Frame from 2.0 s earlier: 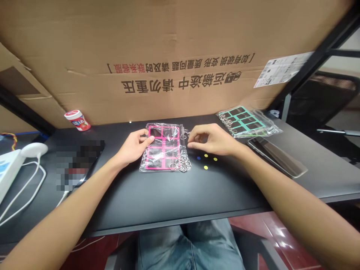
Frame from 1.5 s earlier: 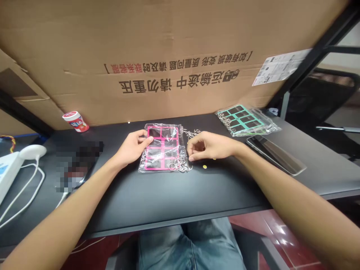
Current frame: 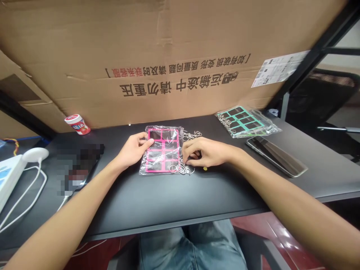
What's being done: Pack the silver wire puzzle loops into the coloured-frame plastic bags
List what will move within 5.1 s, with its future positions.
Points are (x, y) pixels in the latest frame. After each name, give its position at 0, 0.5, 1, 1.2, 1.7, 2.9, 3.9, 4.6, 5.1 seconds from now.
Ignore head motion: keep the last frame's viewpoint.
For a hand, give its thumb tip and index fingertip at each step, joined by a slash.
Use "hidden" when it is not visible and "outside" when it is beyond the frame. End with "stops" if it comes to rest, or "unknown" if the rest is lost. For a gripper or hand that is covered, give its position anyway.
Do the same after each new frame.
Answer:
right hand: (191, 163)/(186, 166) (190, 164)/(188, 166) (191, 164)/(188, 165) (191, 163)/(187, 165) (182, 159)/(185, 159) (181, 159)/(184, 157) (189, 161)/(191, 162) (194, 171)/(199, 170) (187, 173)/(187, 165)

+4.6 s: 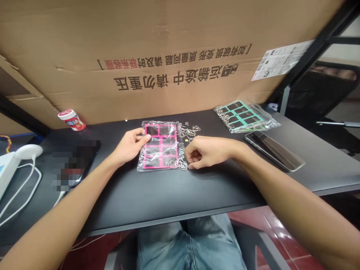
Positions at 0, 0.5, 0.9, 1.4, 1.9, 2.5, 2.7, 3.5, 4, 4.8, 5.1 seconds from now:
silver wire puzzle loop: hidden hidden hidden hidden hidden hidden hidden (174, 160) (173, 160) (179, 160) (187, 135)
right hand: (191, 167)/(196, 166) (183, 169)/(184, 161) (183, 167)/(186, 165) (182, 169)/(183, 165) (180, 167)/(178, 162) (177, 170)/(166, 162) (175, 171)/(165, 164) (186, 141)/(187, 139) (177, 167)/(175, 163) (181, 166)/(183, 163) (186, 139)/(187, 136)

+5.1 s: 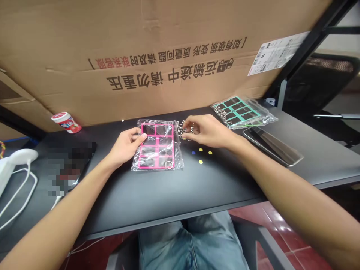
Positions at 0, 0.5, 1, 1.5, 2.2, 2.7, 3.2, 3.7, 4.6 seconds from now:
pink grid frame: (157, 146) (155, 147) (156, 146) (153, 141) (153, 137) (154, 137) (168, 122) (175, 134) (164, 127)
clear plastic bag for pink frame: (158, 146) (155, 146) (155, 145) (152, 142) (150, 138) (151, 138) (141, 131) (139, 139) (131, 137)
silver wire puzzle loop: (169, 164) (163, 164) (172, 162) (174, 135) hidden hidden hidden hidden hidden
left hand: (149, 136)/(148, 137) (148, 135)/(146, 140) (149, 135)/(146, 139) (144, 131)/(143, 135) (140, 128)/(141, 131) (140, 129)/(139, 134) (136, 125)/(135, 127) (131, 130)/(126, 120) (133, 139)/(135, 137)
right hand: (183, 138)/(184, 135) (167, 170)/(162, 165) (173, 167)/(176, 162) (176, 136)/(176, 134) (168, 143)/(175, 144) (172, 139)/(178, 143) (178, 125)/(185, 127) (185, 130)/(185, 123) (179, 136)/(177, 131)

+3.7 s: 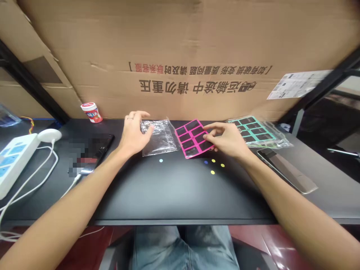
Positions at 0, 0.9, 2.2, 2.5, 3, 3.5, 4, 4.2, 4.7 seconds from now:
pink grid frame: (193, 139) (181, 131) (192, 120) stops
clear plastic bag for pink frame: (159, 137) (151, 134) (150, 125) (152, 124) (146, 126) stops
plastic bag with teal frame: (256, 132) (256, 132) (246, 128) (244, 122) (236, 105) (180, 131) (176, 136) (177, 139) (176, 145)
left hand: (152, 128)/(150, 118) (150, 137)/(152, 135) (155, 129)/(154, 125) (157, 130)/(158, 126) (170, 135)/(171, 130) (167, 129)/(164, 140) (167, 132)/(159, 142) (169, 135)/(163, 143) (171, 139)/(166, 145)
right hand: (203, 137)/(203, 130) (196, 141)/(194, 136) (256, 127)/(268, 123) unknown

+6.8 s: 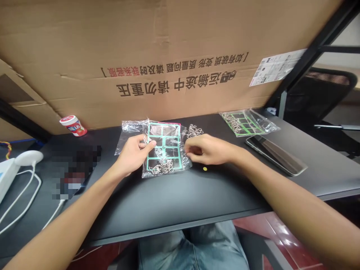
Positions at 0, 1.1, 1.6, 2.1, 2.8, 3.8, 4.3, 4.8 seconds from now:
silver wire puzzle loop: hidden hidden hidden (184, 149) (189, 156) (189, 156) (189, 156) (193, 157)
left hand: (158, 143)/(148, 149) (162, 145)/(155, 150) (161, 144)/(157, 149) unknown
right hand: (193, 157)/(192, 159) (176, 167)/(178, 167) (177, 166)/(171, 160) (183, 146)/(186, 148) (188, 147)/(191, 144) (187, 140)/(193, 143) (187, 150)/(187, 151) (195, 159)/(194, 156)

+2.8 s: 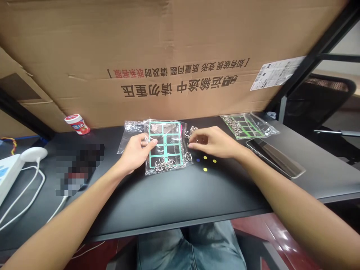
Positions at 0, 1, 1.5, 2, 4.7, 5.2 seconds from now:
right hand: (189, 147)/(192, 145) (189, 141)/(194, 144) (188, 151)/(188, 151) (196, 159)/(195, 157) (193, 156)/(191, 157) (182, 164)/(182, 161)

